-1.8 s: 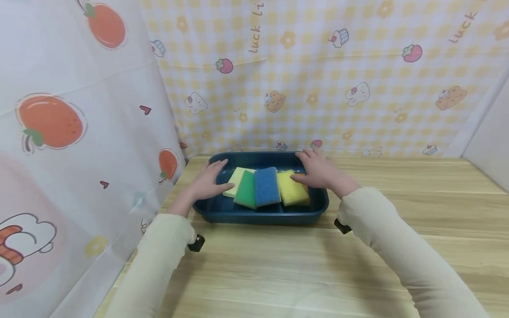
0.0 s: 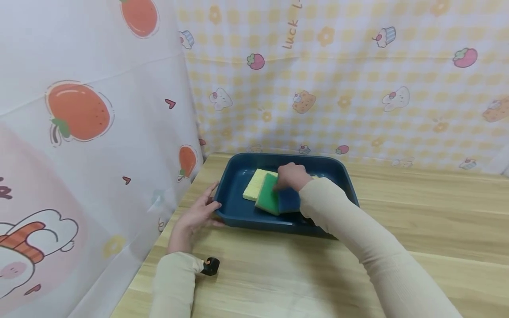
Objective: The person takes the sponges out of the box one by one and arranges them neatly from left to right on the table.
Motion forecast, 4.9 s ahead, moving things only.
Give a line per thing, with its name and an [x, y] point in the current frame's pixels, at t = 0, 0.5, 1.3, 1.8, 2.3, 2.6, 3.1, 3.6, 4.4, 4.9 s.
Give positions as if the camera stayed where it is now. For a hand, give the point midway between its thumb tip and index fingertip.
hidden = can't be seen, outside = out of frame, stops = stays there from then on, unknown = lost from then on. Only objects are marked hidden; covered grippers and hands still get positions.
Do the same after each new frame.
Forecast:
blue sponge: [289, 194] [290, 196] [288, 198] [274, 225] [270, 250] [265, 270] [262, 275] [258, 280] [258, 281] [258, 276]
right hand: [275, 185] [276, 187] [272, 185] [258, 214] [250, 231] [248, 247] [249, 253] [246, 257] [245, 260] [252, 252]

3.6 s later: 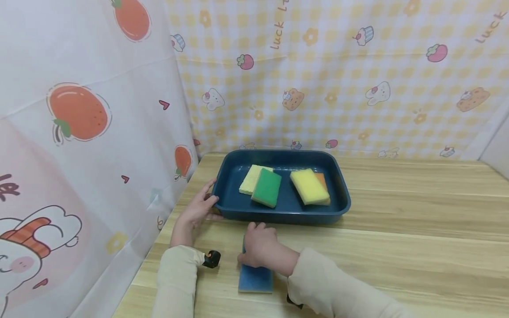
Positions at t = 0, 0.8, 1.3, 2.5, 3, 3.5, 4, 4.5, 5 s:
bright yellow sponge: [309, 186] [309, 186] [309, 186] [309, 186] [305, 186] [305, 186] [305, 185] [308, 183] [302, 199]
right hand: [243, 248] [242, 250] [248, 242] [287, 168] [291, 175] [293, 179] [293, 176] [293, 168] [289, 183]

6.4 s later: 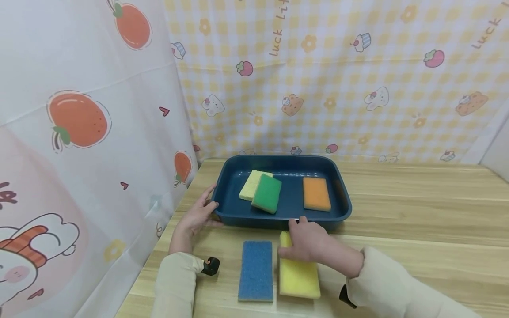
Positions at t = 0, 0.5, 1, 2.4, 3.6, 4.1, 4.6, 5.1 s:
right hand: [283, 239] [283, 247] [280, 250] [278, 250] [267, 169] [260, 178] [259, 180] [258, 182]

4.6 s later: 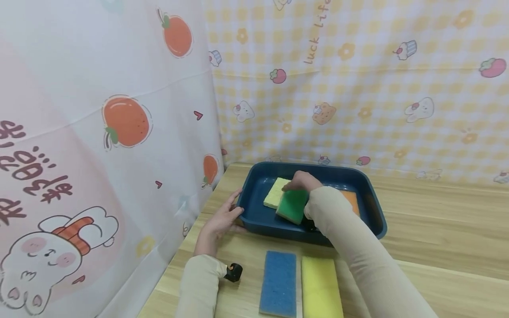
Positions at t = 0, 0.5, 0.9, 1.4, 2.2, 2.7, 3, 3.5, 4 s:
green sponge: [293, 204] [293, 204] [294, 203] [293, 201] [300, 198] [312, 208] [322, 219] [339, 237] [360, 258]
right hand: [286, 188] [285, 189] [285, 189] [284, 186] [291, 184] [302, 192] [309, 201] [323, 218] [342, 233]

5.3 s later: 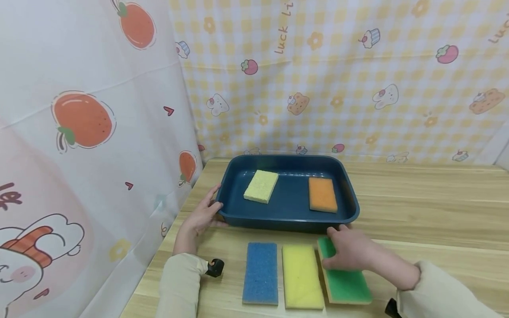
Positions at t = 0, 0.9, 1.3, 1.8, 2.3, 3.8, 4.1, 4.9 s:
right hand: [324, 252] [321, 258] [322, 258] [321, 254] [317, 218] [311, 182] [310, 187] [311, 180]

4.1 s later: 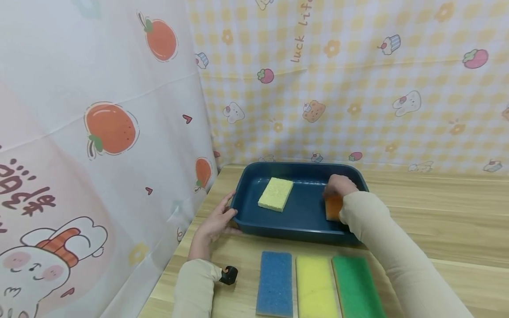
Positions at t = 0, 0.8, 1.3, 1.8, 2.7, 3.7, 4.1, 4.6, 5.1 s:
orange sponge: [335, 205] [335, 199] [344, 195] [370, 218] [409, 280] [407, 297] [407, 298] [406, 298] [402, 294]
right hand: [326, 195] [327, 188] [330, 180] [348, 201] [379, 254] [379, 276] [380, 276] [379, 276] [371, 252]

